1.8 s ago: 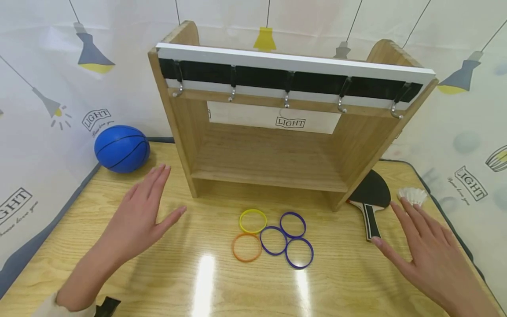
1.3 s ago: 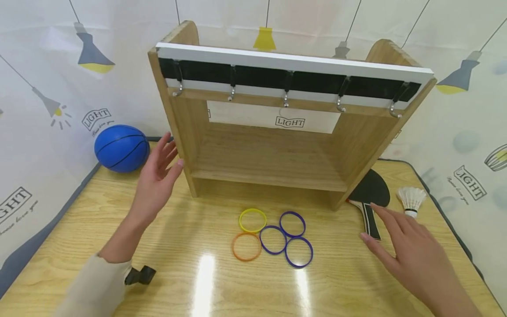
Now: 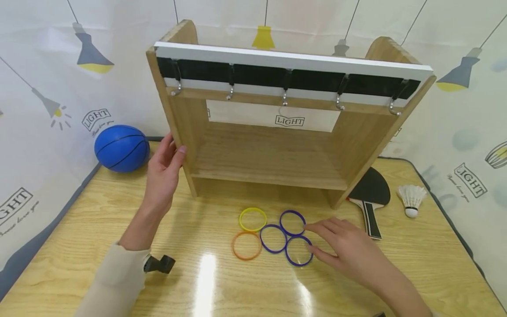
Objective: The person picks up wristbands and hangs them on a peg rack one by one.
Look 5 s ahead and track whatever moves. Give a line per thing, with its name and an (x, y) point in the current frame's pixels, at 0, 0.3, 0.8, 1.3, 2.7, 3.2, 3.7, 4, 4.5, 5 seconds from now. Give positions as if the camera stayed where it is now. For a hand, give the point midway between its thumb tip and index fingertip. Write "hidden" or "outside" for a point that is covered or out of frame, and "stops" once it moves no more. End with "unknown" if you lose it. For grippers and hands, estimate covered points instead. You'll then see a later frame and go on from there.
right hand: (304, 233) (290, 241) (279, 246) (278, 248) (278, 233) stops

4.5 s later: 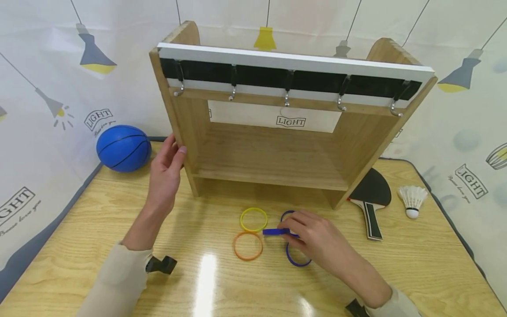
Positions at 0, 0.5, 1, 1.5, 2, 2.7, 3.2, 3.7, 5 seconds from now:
blue wristband: (276, 232) (277, 232) (278, 231) (278, 230) (277, 229) (270, 217) (255, 194) (202, 152) (180, 109)
right hand: (280, 230) (281, 230) (281, 230) (282, 229) (281, 228) (276, 215) (262, 192) (223, 149) (204, 110)

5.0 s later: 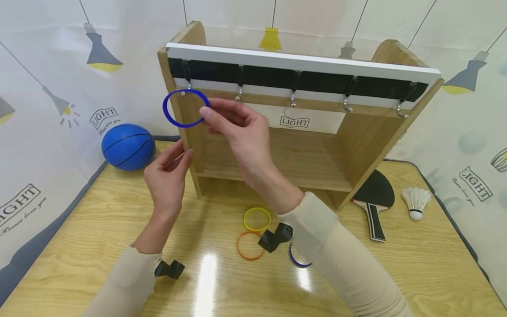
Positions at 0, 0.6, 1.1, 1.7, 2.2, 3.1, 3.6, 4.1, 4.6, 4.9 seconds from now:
yellow wristband: (257, 219) (257, 219) (257, 219) (257, 219) (257, 219) (257, 219) (255, 217) (260, 207) (258, 209) (256, 205)
right hand: (210, 109) (212, 112) (223, 120) (271, 163) (270, 201) (265, 225) (264, 220) (263, 212) (261, 207) (259, 202)

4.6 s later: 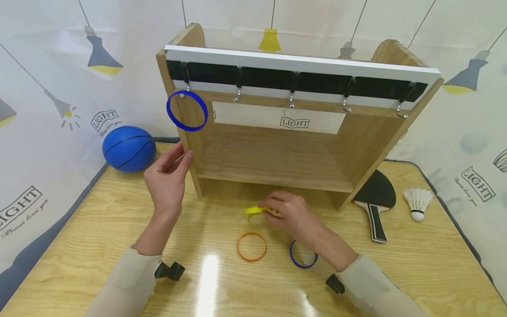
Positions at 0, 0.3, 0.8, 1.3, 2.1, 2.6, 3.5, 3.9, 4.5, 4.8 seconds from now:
yellow wristband: (257, 210) (256, 206) (242, 174) (230, 135) (233, 113) (233, 115) (238, 115) stops
right hand: (261, 208) (259, 203) (254, 173) (251, 132) (254, 112) (254, 113) (267, 136) (283, 169) (307, 204) (309, 219)

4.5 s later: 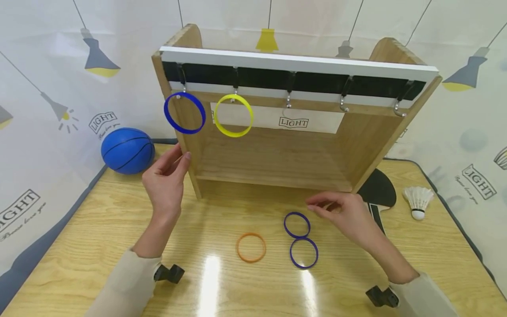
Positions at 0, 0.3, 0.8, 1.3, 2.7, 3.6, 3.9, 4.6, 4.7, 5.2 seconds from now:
blue wristband: (297, 225) (297, 225) (297, 225) (295, 224) (297, 214) (287, 167) (288, 140) (283, 118) (283, 118) (279, 121)
right hand: (307, 204) (308, 220) (307, 227) (303, 229) (300, 212) (303, 161) (307, 135) (302, 115) stops

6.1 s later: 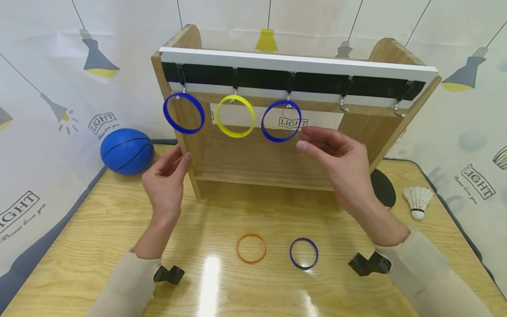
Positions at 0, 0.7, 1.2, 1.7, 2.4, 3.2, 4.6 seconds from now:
blue wristband: (304, 254) (304, 254) (304, 254) (304, 254) (304, 253) (305, 245) (329, 148)
right hand: (302, 140) (308, 182) (313, 220) (310, 252) (308, 263) (310, 249) (345, 146)

